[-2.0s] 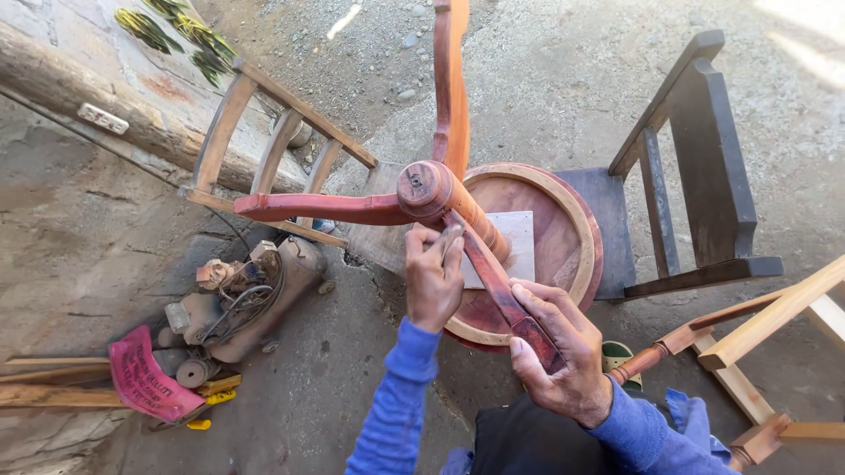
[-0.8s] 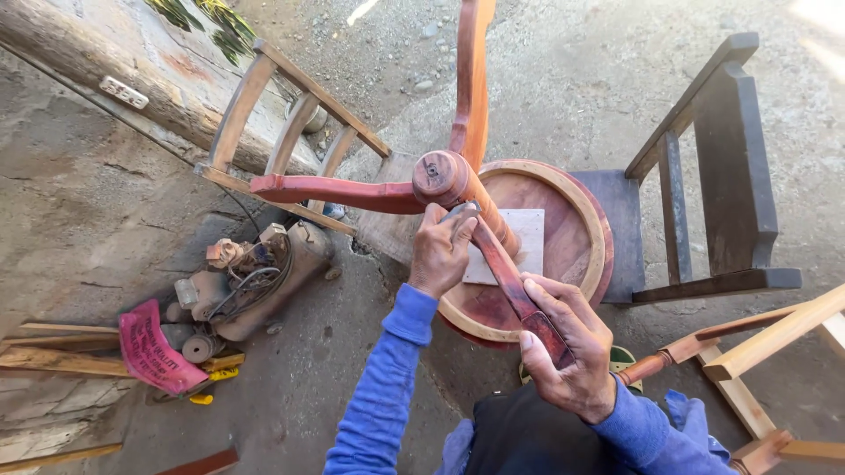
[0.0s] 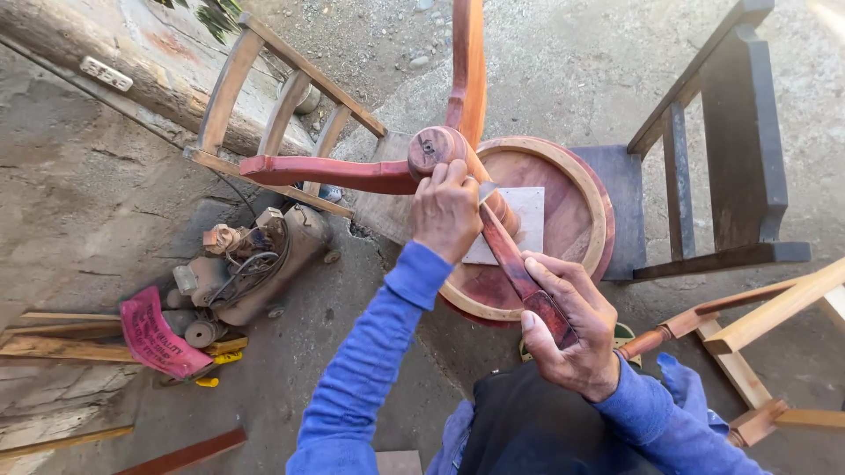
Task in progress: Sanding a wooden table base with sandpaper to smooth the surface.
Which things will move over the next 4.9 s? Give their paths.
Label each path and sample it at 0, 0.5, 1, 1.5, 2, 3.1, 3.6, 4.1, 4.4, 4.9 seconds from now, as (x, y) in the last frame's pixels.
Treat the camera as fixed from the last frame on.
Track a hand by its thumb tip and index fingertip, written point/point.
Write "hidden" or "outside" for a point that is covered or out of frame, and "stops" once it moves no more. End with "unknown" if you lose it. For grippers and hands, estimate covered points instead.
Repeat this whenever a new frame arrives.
dark sandpaper piece: (485, 191) (481, 229) (485, 272) hidden hidden (652, 229) (506, 206) (492, 214) (513, 233) (518, 243)
round three-legged wooden pedestal table: (491, 198) (503, 201) (426, 229) (417, 248) (421, 246) (522, 202) (501, 170) (488, 160) (499, 159) (500, 172)
left hand: (477, 192)/(472, 193) (500, 237)/(499, 219) (484, 269)/(491, 254) (485, 234)/(502, 226) (494, 232)/(499, 215) (517, 211)/(512, 207) (449, 116)/(435, 114) stops
right hand: (531, 315)/(534, 261) (532, 318)/(541, 269) (535, 323)/(523, 253) (537, 326)/(517, 263) (540, 326)/(520, 274) (655, 221)/(621, 210) (505, 209)/(488, 224) (500, 201)/(466, 212) (518, 213)/(478, 226) (513, 232)/(501, 237)

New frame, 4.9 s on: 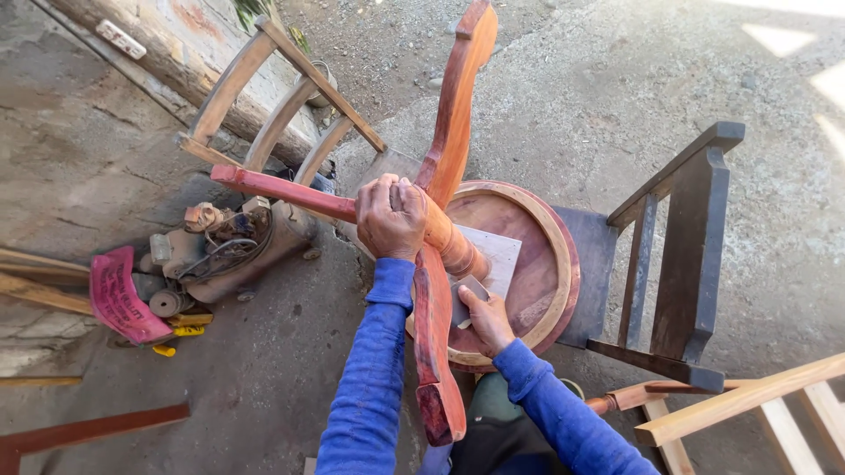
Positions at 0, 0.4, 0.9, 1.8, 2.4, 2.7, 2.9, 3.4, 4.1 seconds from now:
dark sandpaper piece: (467, 297) (452, 269) (449, 265) (436, 257) (432, 277) (420, 286) (415, 257) (422, 312) (438, 385)
round three-legged wooden pedestal table: (448, 241) (439, 233) (444, 230) (434, 235) (431, 236) (429, 242) (428, 233) (435, 255) (413, 328)
left hand: (404, 183)/(397, 180) (404, 180)/(395, 176) (404, 179)/(395, 173) (403, 187)/(395, 182) (414, 188)/(416, 184) (410, 185)/(416, 184) (410, 184)/(415, 183) (412, 189)/(416, 185) (395, 452)/(425, 393)
right hand: (465, 286)/(454, 287) (458, 256)/(442, 257) (458, 259)/(433, 255) (441, 268)/(435, 255) (434, 283)/(423, 266) (424, 285)/(417, 265) (421, 269)/(414, 251) (424, 338)/(421, 309) (446, 402)/(422, 380)

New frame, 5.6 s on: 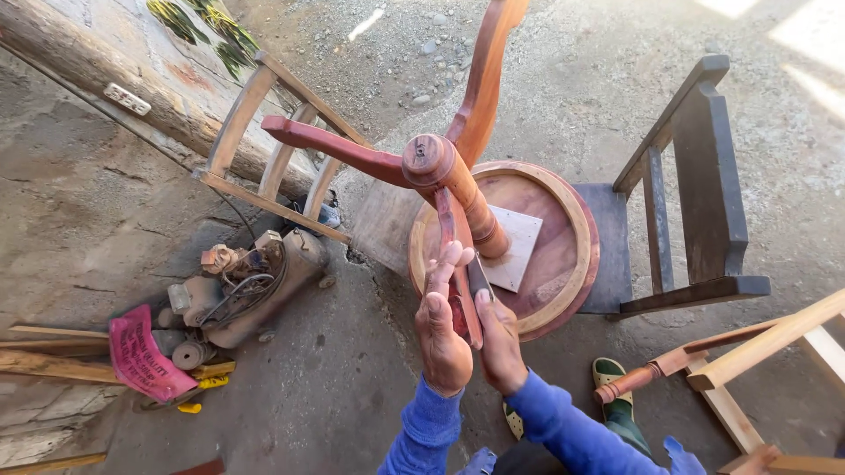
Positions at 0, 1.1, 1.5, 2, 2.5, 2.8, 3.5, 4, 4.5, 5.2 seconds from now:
dark sandpaper piece: (477, 277) (482, 231) (475, 218) (475, 250) (560, 295) (633, 333) (424, 395) (436, 379) (474, 323) (502, 276)
round three-legged wooden pedestal table: (471, 207) (472, 194) (463, 178) (464, 189) (432, 209) (381, 261) (429, 249) (442, 232) (467, 219) (429, 241)
left hand: (427, 301)/(451, 251) (463, 293)/(492, 274) (483, 294)/(494, 285) (489, 297)/(497, 289) (479, 291)/(491, 281) (462, 351)/(452, 297) (421, 404)/(436, 393) (420, 379)/(445, 404) (458, 315)/(479, 331) (484, 246)/(497, 231)
right hand: (483, 297)/(459, 287) (487, 242)/(460, 246) (480, 227)/(464, 222) (481, 273)/(456, 268) (503, 292)/(478, 286) (674, 338)/(628, 305) (459, 259)/(461, 239) (469, 234)/(467, 225) (494, 199)/(489, 206) (416, 195)/(418, 171)

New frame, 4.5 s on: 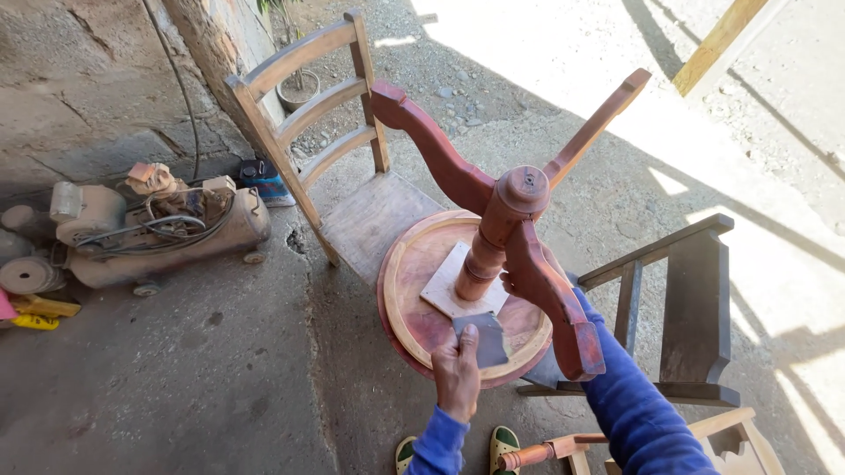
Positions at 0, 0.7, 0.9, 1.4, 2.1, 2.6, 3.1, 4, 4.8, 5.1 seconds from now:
dark sandpaper piece: (481, 339) (503, 308) (509, 301) (507, 297) (505, 292) (506, 302) hidden hidden hidden hidden
round three-legged wooden pedestal table: (491, 244) (474, 247) (471, 241) (473, 240) (472, 237) (470, 240) (471, 243) (479, 257) stops
left hand: (469, 326)/(480, 348) (495, 275)/(509, 267) (493, 281)/(506, 267) (492, 277)/(509, 263) (492, 275)/(505, 264) (488, 280)/(502, 265) (491, 277)/(502, 270) (502, 284)/(509, 274) (504, 298)/(506, 279) (501, 282)/(507, 265)
right hand: (525, 240)/(512, 244) (487, 201)/(500, 182) (487, 197)/(499, 180) (488, 196)/(499, 178) (489, 194)/(499, 179) (487, 196)/(498, 180) (488, 196)/(500, 180) (495, 197)/(506, 176) (500, 188)/(511, 172) (498, 187)/(510, 171)

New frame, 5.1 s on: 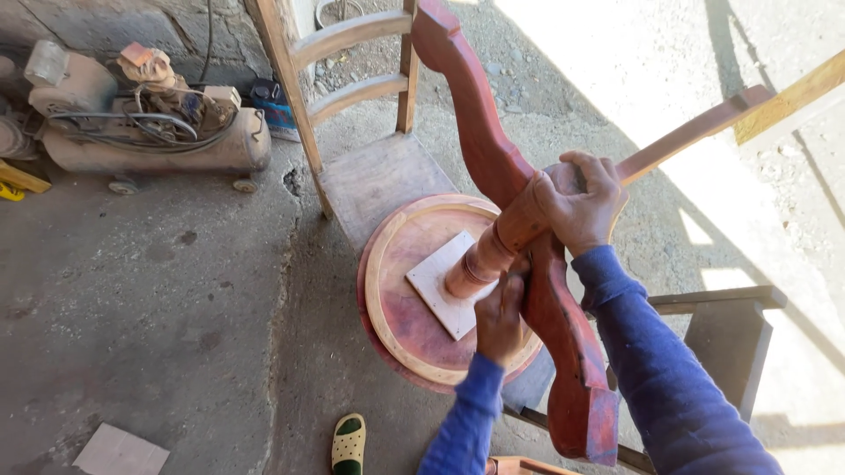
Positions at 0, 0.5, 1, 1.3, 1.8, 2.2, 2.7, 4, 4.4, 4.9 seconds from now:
dark sandpaper piece: hidden hidden hidden (591, 336) (591, 331) (583, 329) hidden (548, 343) (515, 269) (547, 337)
round three-legged wooden pedestal table: (495, 251) (513, 244) (542, 249) (541, 254) (549, 260) (553, 249) (534, 253) (540, 262) (531, 257) (516, 240)
left hand: (514, 284)/(525, 267) (542, 283)/(557, 264) (562, 412)/(573, 372) (568, 368)/(574, 335) (577, 311)/(585, 315) (576, 318)/(587, 321) (569, 336)/(587, 328) (579, 231)/(593, 229) (602, 193)/(618, 149) (590, 184)/(578, 160)
right hand: (545, 174)/(565, 158) (558, 173)/(569, 157) (566, 168)/(580, 152) (562, 167)/(576, 152) (559, 164)/(573, 152) (560, 162)/(575, 146) (556, 168)/(578, 151) (571, 344)/(561, 284) (532, 267)/(509, 249) (569, 348)/(555, 307)

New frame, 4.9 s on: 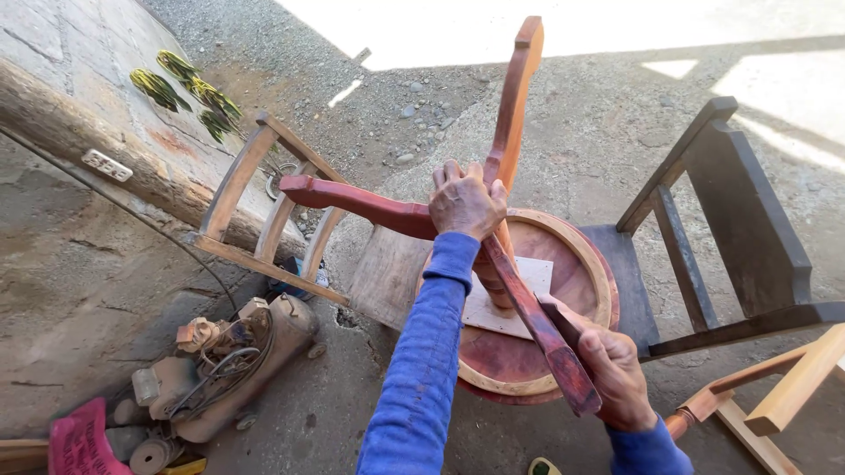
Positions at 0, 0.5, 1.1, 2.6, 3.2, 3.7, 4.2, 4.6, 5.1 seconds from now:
dark sandpaper piece: (562, 323) (565, 350) (511, 296) (505, 250) (507, 248) (506, 275) (516, 273) (512, 276) (525, 284)
round three-legged wooden pedestal table: (494, 264) (489, 267) (494, 252) (488, 259) (487, 261) (503, 243) (511, 244) (503, 244) (491, 265)
right hand: (581, 320)/(552, 294) (604, 375)/(563, 339) (532, 312)/(513, 285) (493, 247)/(486, 236) (499, 248)/(495, 241) (507, 277)/(499, 262) (512, 282)/(501, 274) (526, 278)/(496, 277) (536, 286)/(507, 279)

